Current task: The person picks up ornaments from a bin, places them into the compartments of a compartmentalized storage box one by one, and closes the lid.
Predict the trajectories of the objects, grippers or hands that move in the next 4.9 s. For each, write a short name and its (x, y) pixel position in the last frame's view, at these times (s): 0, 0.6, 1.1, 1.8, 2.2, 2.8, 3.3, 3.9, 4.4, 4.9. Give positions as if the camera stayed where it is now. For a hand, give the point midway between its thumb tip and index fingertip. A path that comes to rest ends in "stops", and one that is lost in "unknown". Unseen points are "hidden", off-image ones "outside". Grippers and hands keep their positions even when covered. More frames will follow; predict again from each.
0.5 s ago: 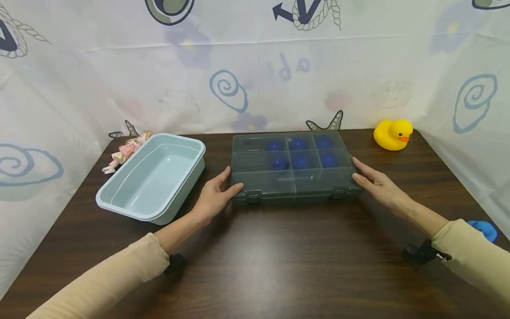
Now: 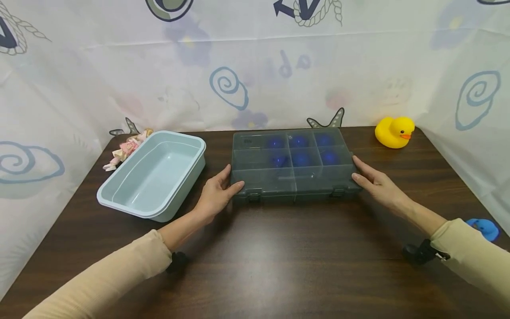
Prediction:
right hand: (346, 165) (350, 156) (266, 204) (254, 207) (254, 208) (250, 205) (247, 201) (250, 203) (297, 208) (328, 205)

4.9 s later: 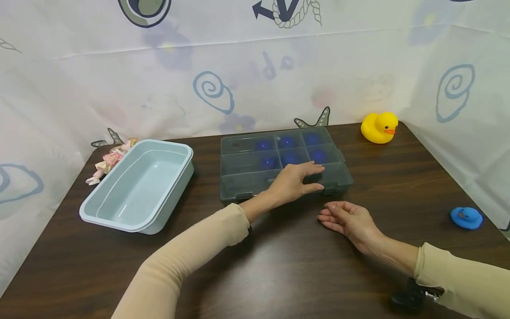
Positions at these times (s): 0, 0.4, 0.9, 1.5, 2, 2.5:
right hand: (318, 205) (326, 199) stops

